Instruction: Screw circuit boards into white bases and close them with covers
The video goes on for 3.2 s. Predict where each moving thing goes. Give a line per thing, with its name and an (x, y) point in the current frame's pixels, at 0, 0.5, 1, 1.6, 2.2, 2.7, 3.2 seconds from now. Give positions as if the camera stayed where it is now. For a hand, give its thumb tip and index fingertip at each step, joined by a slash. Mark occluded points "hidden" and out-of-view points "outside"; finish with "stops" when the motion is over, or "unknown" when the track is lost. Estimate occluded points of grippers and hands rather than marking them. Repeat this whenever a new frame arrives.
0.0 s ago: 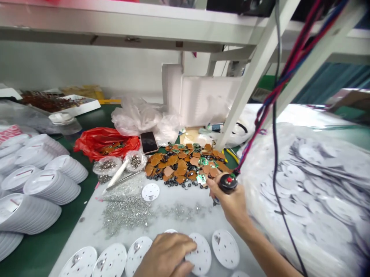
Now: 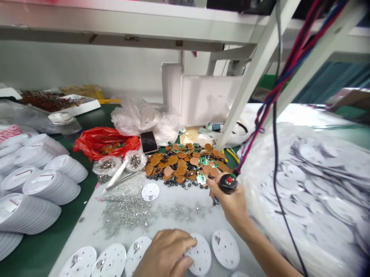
black and blue corded electric screwdriver: (226, 185) (228, 185) (245, 194) (280, 240) (286, 240) (268, 230) (276, 218)
left hand: (194, 259)/(200, 247) (201, 210)/(208, 202) (210, 215)/(210, 218) (218, 242)/(215, 250) outside/(233, 253) outside/(231, 255) (236, 276)/(228, 252)
right hand: (206, 179)/(216, 188) (207, 179)/(217, 188) (221, 186)/(228, 196) (333, 213)/(262, 233) (307, 212)/(267, 235) (279, 207)/(251, 230) (307, 201)/(258, 215)

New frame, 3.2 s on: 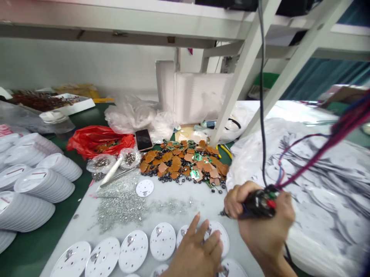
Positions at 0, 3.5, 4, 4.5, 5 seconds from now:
black and blue corded electric screwdriver: (257, 205) (256, 255) (249, 233) (232, 230) (237, 209)
left hand: (226, 265)/(219, 243) (203, 265)/(198, 255) outside/(225, 251) outside/(220, 252) (221, 262)/(219, 252)
right hand: (284, 188)/(242, 203) (306, 225)/(254, 263) (272, 208)/(235, 234) (242, 206)/(218, 233) (256, 192)/(223, 211)

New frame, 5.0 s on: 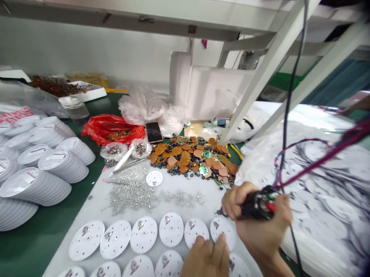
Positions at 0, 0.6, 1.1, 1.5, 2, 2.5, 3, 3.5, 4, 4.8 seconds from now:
black and blue corded electric screwdriver: (256, 206) (256, 207) (261, 217) (254, 223) (237, 223) (234, 223) (211, 200) (236, 209) (247, 221) (241, 227)
left hand: (226, 255)/(224, 246) (205, 221)/(206, 219) (207, 232)/(202, 232) (203, 239)/(206, 239) (201, 240)/(202, 242) (202, 242)/(201, 242) (198, 242)/(196, 247) (197, 228)/(196, 227) (193, 234)/(190, 233) (193, 244)/(194, 245)
right hand: (279, 191)/(239, 207) (286, 185)/(243, 207) (296, 191)/(252, 221) (277, 198)/(241, 228) (252, 200)/(222, 226) (247, 203)/(221, 230) (226, 181)/(202, 201) (266, 184)/(225, 213) (284, 196)/(234, 226) (264, 201)/(225, 231)

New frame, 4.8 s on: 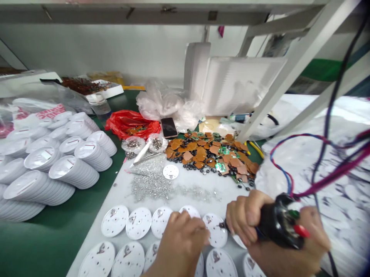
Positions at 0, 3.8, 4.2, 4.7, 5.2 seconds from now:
black and blue corded electric screwdriver: (275, 223) hidden (226, 211) (215, 205) (237, 223)
left hand: (211, 236)/(212, 237) (192, 229)/(192, 229) (188, 228)/(192, 227) (189, 230)/(194, 228) (191, 228)/(190, 231)

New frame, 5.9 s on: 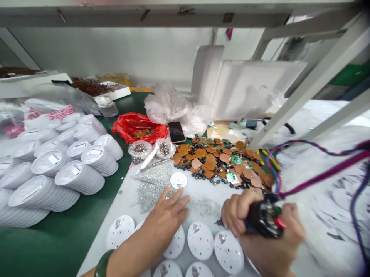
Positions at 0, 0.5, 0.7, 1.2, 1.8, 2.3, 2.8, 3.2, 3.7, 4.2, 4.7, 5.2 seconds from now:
black and blue corded electric screwdriver: (262, 217) (231, 205) (246, 213) (284, 238) (269, 245) (286, 252) (269, 248) (216, 229) (199, 230) (191, 199) (206, 204) (224, 217)
left hand: (180, 220)/(188, 213) (188, 218)/(198, 219) (207, 232)/(206, 223) (201, 226)/(203, 234) (208, 246)/(202, 249) (206, 244)/(204, 251) (195, 263)/(201, 256) (209, 268)/(204, 249) (211, 270)/(203, 252) (200, 255)/(194, 251) (188, 217)/(185, 217) (180, 222)/(178, 228)
right hand: (287, 197)/(245, 220) (249, 185)/(220, 207) (272, 188)/(236, 217) (342, 211)/(265, 241) (311, 209)/(252, 251) (342, 212)/(274, 257) (306, 214)/(250, 253) (232, 204)/(200, 232) (209, 208)/(187, 241) (206, 179)/(184, 198) (232, 178)/(196, 205) (258, 189)/(209, 220)

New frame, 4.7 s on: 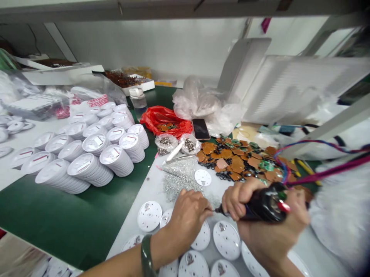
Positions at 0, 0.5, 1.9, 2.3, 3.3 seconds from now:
black and blue corded electric screwdriver: (263, 205) (293, 223) (296, 245) (296, 245) (312, 274)
left hand: (213, 215)/(210, 214) (206, 217)/(204, 223) (215, 240)/(207, 243) (218, 244)/(212, 253) (221, 265)/(206, 252)
right hand: (301, 184)/(249, 204) (347, 201)/(273, 222) (352, 216)/(280, 248) (351, 214)/(283, 251) outside

